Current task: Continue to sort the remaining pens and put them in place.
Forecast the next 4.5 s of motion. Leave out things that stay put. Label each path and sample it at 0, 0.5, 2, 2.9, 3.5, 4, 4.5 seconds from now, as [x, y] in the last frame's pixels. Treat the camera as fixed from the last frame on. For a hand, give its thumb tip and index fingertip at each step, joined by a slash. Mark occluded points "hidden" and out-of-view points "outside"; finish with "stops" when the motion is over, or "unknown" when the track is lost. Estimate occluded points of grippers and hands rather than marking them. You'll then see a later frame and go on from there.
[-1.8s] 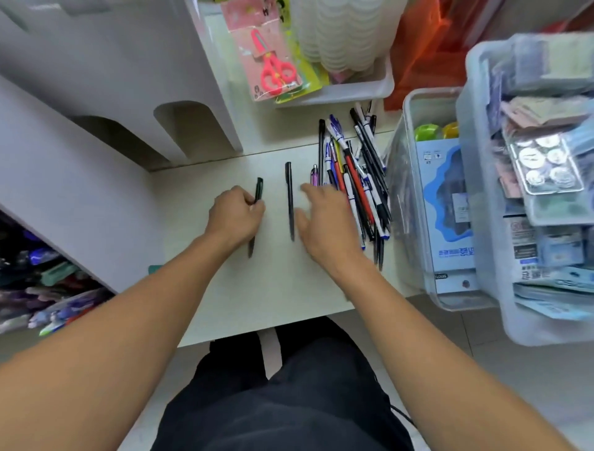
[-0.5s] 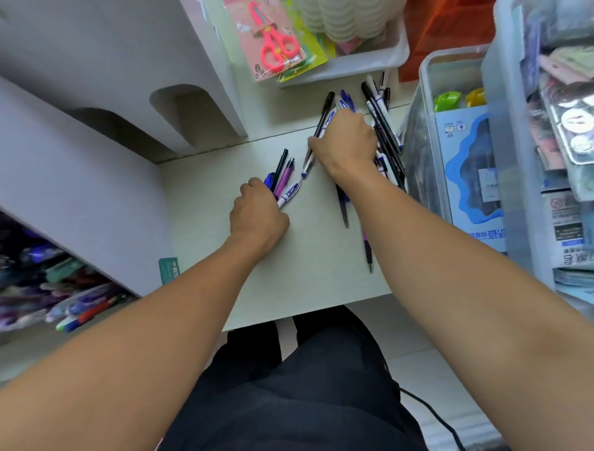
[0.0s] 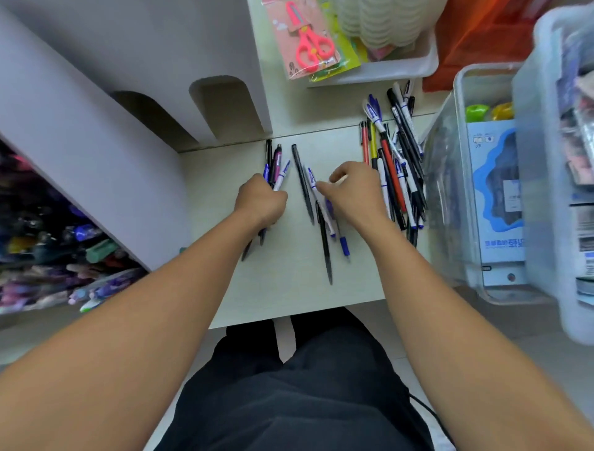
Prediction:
bunch of white, blue and black pens: [271, 186] [289, 175] [278, 195] [243, 155] outside outside outside
long black pen: [324, 242] [320, 212] [272, 142] [216, 33] hidden hidden hidden
purple mechanical pencil: hidden hidden [328, 222] [321, 197] outside outside outside
purple and black mechanical pencil: [276, 167] [288, 154] hidden hidden hidden hidden hidden
clear blue ballpoint pen: [340, 232] [340, 232] [293, 237] [64, 338] hidden hidden hidden
left hand: [279, 194]/[273, 193] [322, 181]/[278, 172] [298, 169]/[294, 184] [284, 124]/[271, 138] outside outside outside
right hand: [320, 182]/[333, 189] [326, 224]/[345, 228] [308, 199]/[317, 223] [325, 168]/[289, 180] outside unknown

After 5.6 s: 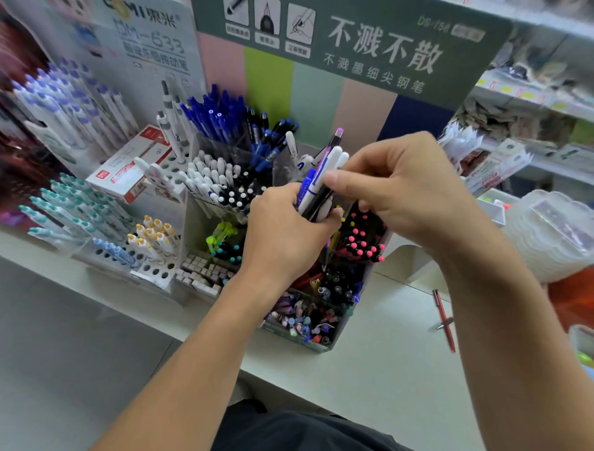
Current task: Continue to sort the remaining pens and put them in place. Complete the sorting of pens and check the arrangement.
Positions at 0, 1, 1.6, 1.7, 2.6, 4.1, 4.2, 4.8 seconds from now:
bunch of white, blue and black pens: [314, 193] [255, 234] [217, 271] [202, 271] [262, 253] [232, 210] [225, 214] [202, 224]
purple mechanical pencil: hidden [301, 236] [307, 164] [352, 132] hidden hidden hidden hidden
purple and black mechanical pencil: [331, 146] [262, 179] [312, 185] [340, 149] hidden hidden hidden hidden
clear blue ballpoint pen: hidden [249, 307] [194, 345] [196, 346] [237, 321] [269, 247] [276, 261] [273, 232]
blue ballpoint pen: hidden hidden [225, 298] [216, 305] [262, 302] hidden hidden [247, 242]
left hand: [339, 209]/[319, 221] [293, 211]/[281, 234] [257, 266]/[272, 255] [241, 252]/[244, 245] [295, 248]/[284, 252] [241, 185]/[239, 199] [232, 191]/[232, 203] [199, 194]/[201, 200]
right hand: [323, 175]/[333, 191] [295, 267]/[300, 255] [300, 158]/[300, 175] [332, 129]/[330, 144] [288, 220]/[288, 223] [276, 264]/[295, 265] [288, 275]/[305, 282] [264, 262]/[276, 268]

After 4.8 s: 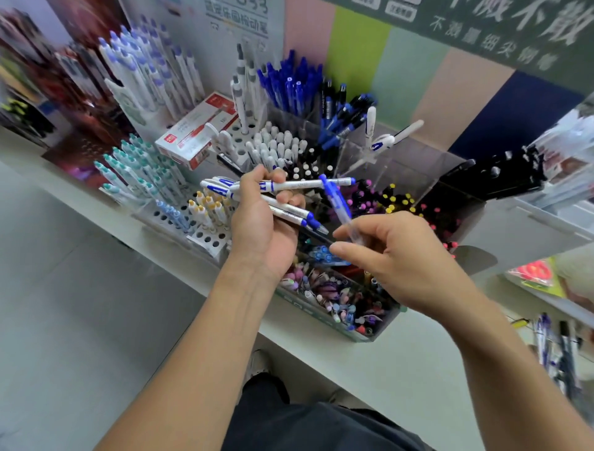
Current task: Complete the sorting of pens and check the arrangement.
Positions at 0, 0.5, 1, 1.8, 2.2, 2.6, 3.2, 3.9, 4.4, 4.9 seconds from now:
bunch of white, blue and black pens: [269, 197] [226, 191] [309, 219] [285, 215] [272, 179] [256, 93] [248, 94] [270, 158] [348, 210] [361, 211]
clear blue ballpoint pen: [343, 214] [393, 227] [440, 180] [419, 86] [372, 70] [347, 27] [320, 65] hidden hidden hidden
blue ballpoint pen: [311, 221] [263, 214] [323, 224] [339, 172] [331, 114] [327, 39] [309, 65] hidden hidden hidden
pair of slim black pens: hidden hidden [315, 201] [299, 216] [287, 195] [264, 66] [255, 72] [287, 137] [362, 214] [462, 192]
left hand: [269, 166]/[272, 172] [233, 155]/[234, 168] [338, 204]/[331, 215] [309, 196]/[337, 206] [290, 152]/[304, 163] [304, 86]/[278, 84] [281, 103]/[260, 90] [312, 160]/[292, 154] [372, 189]/[383, 200] [389, 191]/[406, 198]
right hand: [331, 244]/[341, 252] [374, 253]/[378, 268] [397, 195]/[390, 195] [365, 116]/[375, 135] [323, 116]/[326, 119] [315, 62]/[322, 62] [309, 68]/[313, 66] [289, 78]/[311, 106] [396, 175]/[393, 175] [540, 163]/[532, 157]

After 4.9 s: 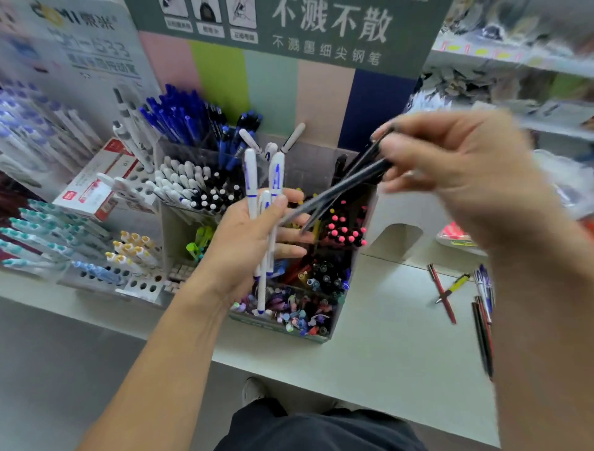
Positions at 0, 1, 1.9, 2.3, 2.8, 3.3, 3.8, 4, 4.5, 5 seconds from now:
bunch of white, blue and black pens: [264, 223] [250, 217] [268, 162] [275, 136] [275, 152] [267, 141] [272, 137] [285, 143] hidden hidden
pair of slim black pens: [343, 184] [378, 151] hidden hidden hidden hidden hidden hidden hidden hidden
red pen: [442, 294] [442, 294] [442, 294] [442, 294] [442, 294] [442, 294] [442, 294] [442, 294] [442, 294] [429, 271]
yellow mechanical pencil: [453, 287] [453, 287] [453, 287] [453, 287] [453, 287] [453, 287] [453, 287] [453, 287] [453, 287] [444, 278]
pile of assorted pens: [484, 316] [484, 316] [484, 316] [484, 316] [484, 316] [484, 316] [484, 316] [484, 316] [484, 316] [496, 304]
left hand: [284, 198]/[302, 201] [274, 190]/[273, 195] [266, 205]/[249, 211] [269, 179]/[248, 140] [266, 155]/[247, 138] [248, 138]/[241, 130] [263, 144]/[258, 124] [275, 157]/[263, 140] [464, 299]/[426, 285] [428, 283]/[420, 276]
right hand: [385, 146]/[376, 143] [365, 116]/[359, 99] [269, 146]/[275, 137] [286, 112]/[286, 110] [278, 130]/[274, 120] [268, 116]/[263, 109] [298, 97]/[301, 112] [373, 116]/[359, 118] [472, 324]/[510, 316] [478, 289]/[511, 282]

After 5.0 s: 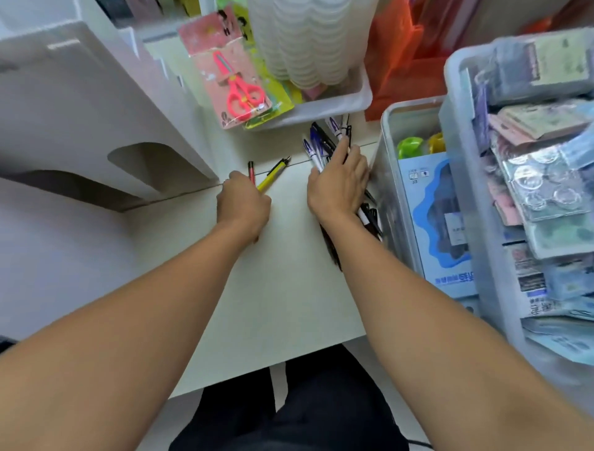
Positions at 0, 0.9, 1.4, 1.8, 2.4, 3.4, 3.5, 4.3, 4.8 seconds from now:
red pen: [251, 177] [222, 234] [222, 233] [221, 229] hidden hidden hidden hidden hidden
yellow mechanical pencil: [271, 177] [226, 228] [225, 227] [224, 225] [216, 221] [173, 248] [177, 250] [136, 282] outside
bunch of black and red pens: hidden [260, 267] [259, 268] [255, 261] [218, 268] [208, 284] [211, 284] [144, 327] outside
white pen with blue clip: hidden hidden hidden hidden hidden [162, 222] [166, 232] [169, 261] [40, 307]
clear pen with blue grip: hidden hidden hidden hidden [238, 197] [200, 244] [200, 244] [219, 224] outside
pile of assorted pens: [339, 177] [275, 221] stops
left hand: [255, 194]/[243, 188] [292, 272]/[217, 246] [267, 266]/[228, 243] [283, 261]/[224, 242] [228, 259]/[219, 258] [222, 265]/[212, 262] [226, 267]/[217, 266] [169, 306]/[161, 305] [1, 385]/[18, 366]
right hand: [316, 167]/[350, 136] [336, 245]/[368, 222] [332, 253]/[348, 240] [311, 253]/[312, 241] [304, 257]/[300, 250] [257, 294]/[234, 294] [250, 297]/[228, 292] [230, 235]/[234, 236] [30, 265]/outside

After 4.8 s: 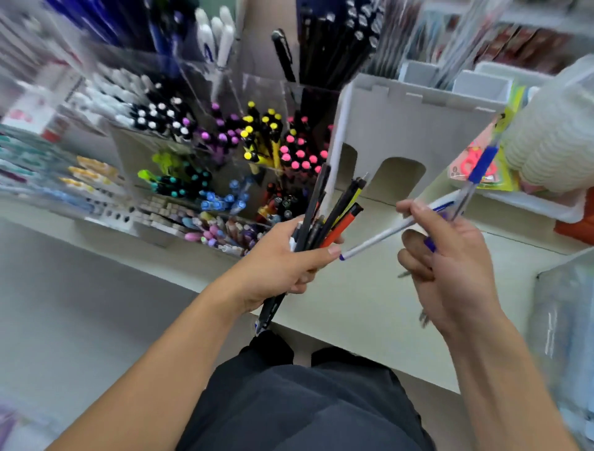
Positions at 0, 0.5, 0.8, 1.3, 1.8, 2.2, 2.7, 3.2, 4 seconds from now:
yellow mechanical pencil: [347, 205] [24, 125] [51, 98] [125, 99] [155, 95] [96, 120] [34, 96] [55, 93] [156, 92]
bunch of black and red pens: [302, 244] [61, 203] [75, 181] [123, 176] [169, 190] [123, 178] [92, 184] [97, 184] [173, 199]
white pen with blue clip: [401, 226] [127, 24] outside [155, 24] hidden hidden hidden hidden hidden
clear pen with blue grip: [467, 191] outside outside outside [194, 98] [196, 9] outside [98, 6] hidden
left hand: [339, 250]/[340, 246] [78, 157]/[78, 167] [80, 136]/[109, 134] [156, 150]/[159, 158] [208, 172]/[192, 169] [136, 144]/[136, 156] [106, 151]/[103, 155] [125, 157]/[112, 156] [198, 164]/[208, 157]
right hand: [412, 204]/[400, 211] outside outside outside/[195, 18] [215, 90]/[231, 122] outside outside outside [205, 119]/[215, 117]

